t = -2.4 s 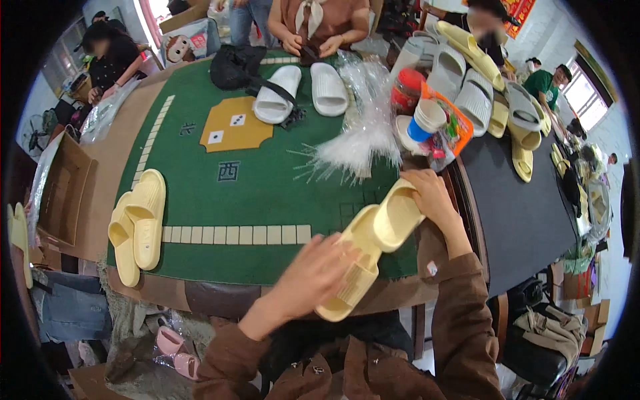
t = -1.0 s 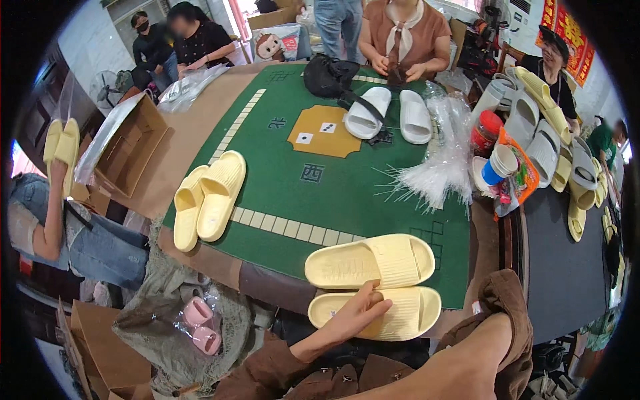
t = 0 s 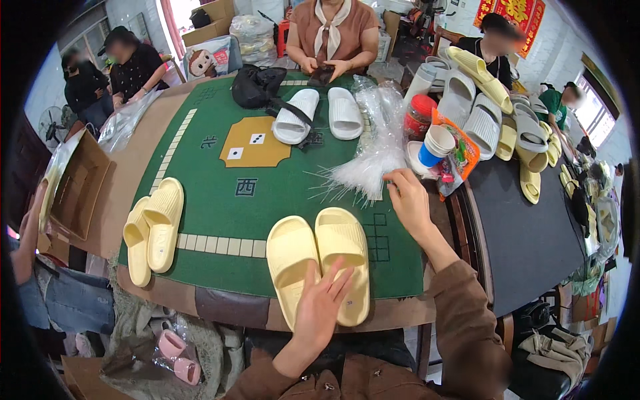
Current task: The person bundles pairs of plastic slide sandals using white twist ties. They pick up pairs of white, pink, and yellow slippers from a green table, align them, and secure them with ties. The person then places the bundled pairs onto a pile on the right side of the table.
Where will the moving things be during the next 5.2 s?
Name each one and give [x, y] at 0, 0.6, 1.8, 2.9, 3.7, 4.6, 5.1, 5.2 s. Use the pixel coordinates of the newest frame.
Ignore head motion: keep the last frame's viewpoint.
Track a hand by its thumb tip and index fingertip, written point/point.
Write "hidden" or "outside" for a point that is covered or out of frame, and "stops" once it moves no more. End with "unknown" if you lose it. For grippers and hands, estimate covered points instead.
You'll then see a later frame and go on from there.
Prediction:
yellow slide sandal: [293, 268] [306, 276] [310, 283] [307, 279] [307, 275] [306, 296] stops
yellow slide sandal: [343, 262] [354, 270] [357, 274] [355, 268] [356, 267] [355, 290] [347, 303] [347, 303]
thin white plastic tie: hidden [400, 183] [326, 339] [336, 283] [338, 278] [332, 311] [353, 255] [348, 243]
left hand: [326, 279]/[323, 256] [353, 321]/[345, 289] [291, 319]/[292, 299] [329, 297]/[322, 282] [348, 279]/[329, 277] [338, 310]/[327, 310] [339, 304]/[325, 307] [340, 303]/[327, 306]
right hand: [389, 186]/[386, 178] [405, 172]/[400, 170] [353, 334]/[339, 332] [354, 296]/[357, 282] [348, 281]/[346, 271] [335, 321]/[338, 306] [361, 262]/[359, 253] [354, 250]/[354, 241]

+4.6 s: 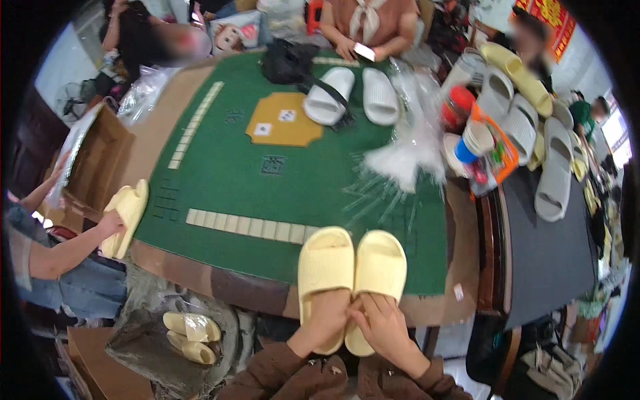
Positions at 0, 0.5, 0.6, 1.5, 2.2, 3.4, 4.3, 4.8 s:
yellow slide sandal: [378, 285] [371, 300] stops
thin white plastic tie: [351, 303] [380, 248] [375, 234] [347, 228] [354, 222] [347, 221] [346, 223] [349, 229]
left hand: [357, 302]/[346, 300] [359, 296]/[344, 297] [360, 295]/[345, 296] [364, 297]/[347, 295] [359, 236]/[354, 223] [342, 226]/[345, 228] [343, 226]/[346, 230] [343, 229]/[345, 236]
right hand: [354, 315]/[358, 299] [389, 257]/[388, 247] [382, 243]/[382, 233] [354, 226]/[352, 222] [361, 224]/[359, 218] [355, 229]/[351, 220] stops

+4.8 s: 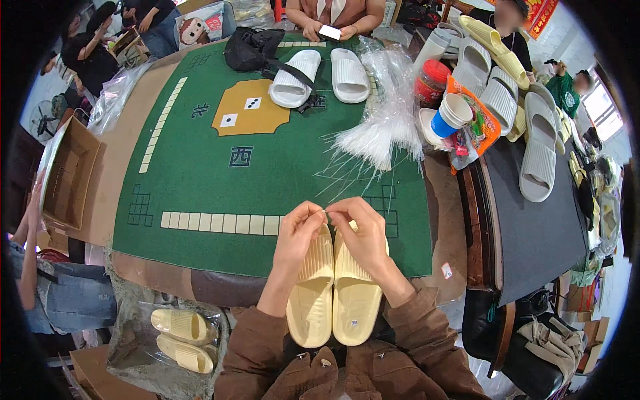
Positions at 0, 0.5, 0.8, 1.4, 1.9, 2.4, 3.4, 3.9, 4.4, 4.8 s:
yellow slide sandal: [311, 285] [311, 285] [302, 272] [275, 275] [124, 202] [117, 198] [117, 198] [117, 198] [117, 198] hidden
yellow slide sandal: [357, 287] [357, 287] [357, 287] [340, 291] [144, 210] hidden hidden hidden hidden hidden
white slide sandal: [537, 174] [537, 174] [537, 174] [537, 174] [537, 174] [533, 176] [312, 278] [270, 298] [279, 246] [291, 256]
white slide sandal: [540, 121] [540, 121] [540, 121] [540, 121] [540, 121] [544, 130] [393, 211] [458, 239] [344, 252] [379, 244]
left hand: [321, 213]/[324, 221] [317, 219]/[319, 214] [321, 314]/[325, 296] [307, 307]/[306, 297] [137, 218]/[134, 212] [166, 226]/[160, 211] [279, 317]/[279, 293] [198, 292]/[191, 267] [235, 190]/[238, 177] [318, 271]/[283, 221]
right hand: [334, 214]/[332, 208] [329, 210]/[328, 204] [325, 215]/[325, 211] [354, 191]/[345, 181] [463, 224]/[457, 202] [537, 194]/[541, 191] [386, 244]/[411, 215] [466, 224]/[472, 199] [356, 236]/[350, 203] [373, 206]/[366, 192]

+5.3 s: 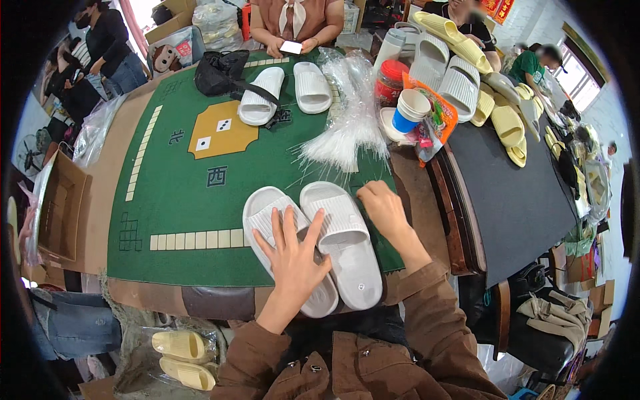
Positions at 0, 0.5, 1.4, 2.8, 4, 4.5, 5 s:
white slide sandal: [288, 250] [295, 242] [294, 242] [296, 237] [291, 250] stops
white slide sandal: [342, 243] [342, 243] [342, 243] [347, 234] [341, 258] stops
thin white plastic tie: [357, 195] [417, 238] [319, 312] [329, 241] [335, 241] [313, 191] [288, 188]
left hand: [325, 258]/[320, 215] [330, 251]/[334, 216] [272, 289]/[254, 270] [336, 244]/[312, 219] [327, 258]/[311, 237] stops
right hand: [366, 197]/[363, 194] [430, 223]/[431, 220] [361, 313]/[349, 303] [349, 248]/[338, 232] [355, 244]/[344, 230] [313, 185]/[316, 181] [294, 183]/[289, 179]

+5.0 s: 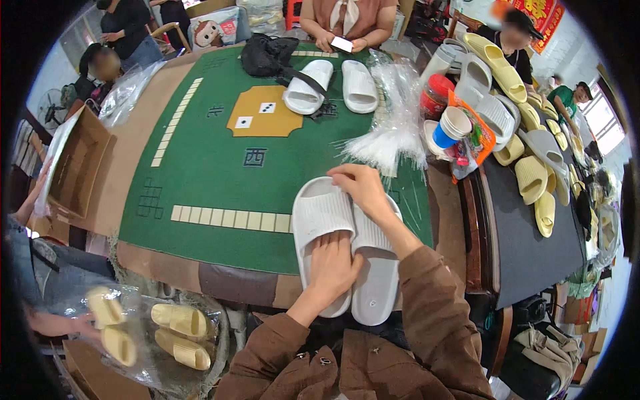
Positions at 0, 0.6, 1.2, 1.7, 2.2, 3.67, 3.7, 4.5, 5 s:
white slide sandal: [324, 240] [325, 255] [325, 255] [325, 255] [325, 255] [337, 240] [341, 240] [140, 212] [138, 227]
white slide sandal: [376, 255] [376, 255] [376, 255] [376, 255] [376, 255] [407, 256] [408, 258] [168, 216] [171, 221]
thin white plastic tie: [329, 180] [348, 180] [350, 178] [352, 179] [351, 180] hidden hidden hidden hidden
left hand: [358, 254]/[343, 234] [343, 186]/[341, 179] [344, 181]/[346, 179] [345, 182]/[346, 179] [345, 183]/[346, 179] [353, 259]/[358, 227] [354, 266]/[362, 233] [144, 218]/[142, 195] [186, 236]/[170, 213]
right hand: [336, 176]/[332, 172] [353, 177]/[354, 174] [360, 177]/[356, 173] [360, 177]/[356, 174] [359, 179]/[354, 176] [535, 184]/[543, 174] [542, 185]/[553, 175] [562, 190]/[573, 163] [554, 172]/[554, 157]

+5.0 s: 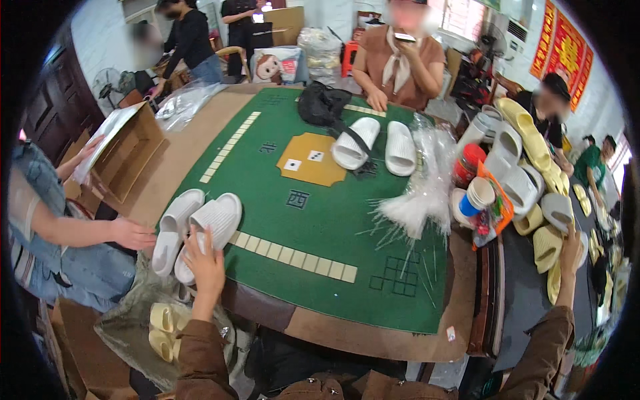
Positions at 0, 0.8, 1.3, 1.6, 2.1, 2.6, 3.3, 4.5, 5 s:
white slide sandal: [176, 230] [165, 210] stops
white slide sandal: [210, 235] [189, 213] stops
white slide sandal: [557, 210] [515, 196] [369, 261] [371, 258] [307, 283] [328, 296] [335, 296] stops
white slide sandal: [578, 245] [561, 284] [341, 321] [358, 310] [336, 324] [375, 309] [382, 306] stops
thin white plastic tie: hidden hidden hidden hidden [428, 256] [411, 313] [370, 366] [359, 332] [363, 309]
left hand: [216, 251]/[207, 228] [279, 250]/[283, 232] [284, 290]/[297, 267] [344, 325]/[376, 270] [314, 304]/[336, 281] [351, 307]/[352, 271] [341, 364]/[356, 339] [334, 332]/[337, 323] [368, 311]/[349, 297]
right hand: [570, 238]/[571, 222] [566, 295]/[591, 286] [406, 329]/[397, 323] [411, 324]/[401, 311] [430, 256]/[433, 252] [409, 300]/[403, 298] [417, 375]/[408, 375] [386, 338]/[381, 334] [372, 304]/[374, 301]

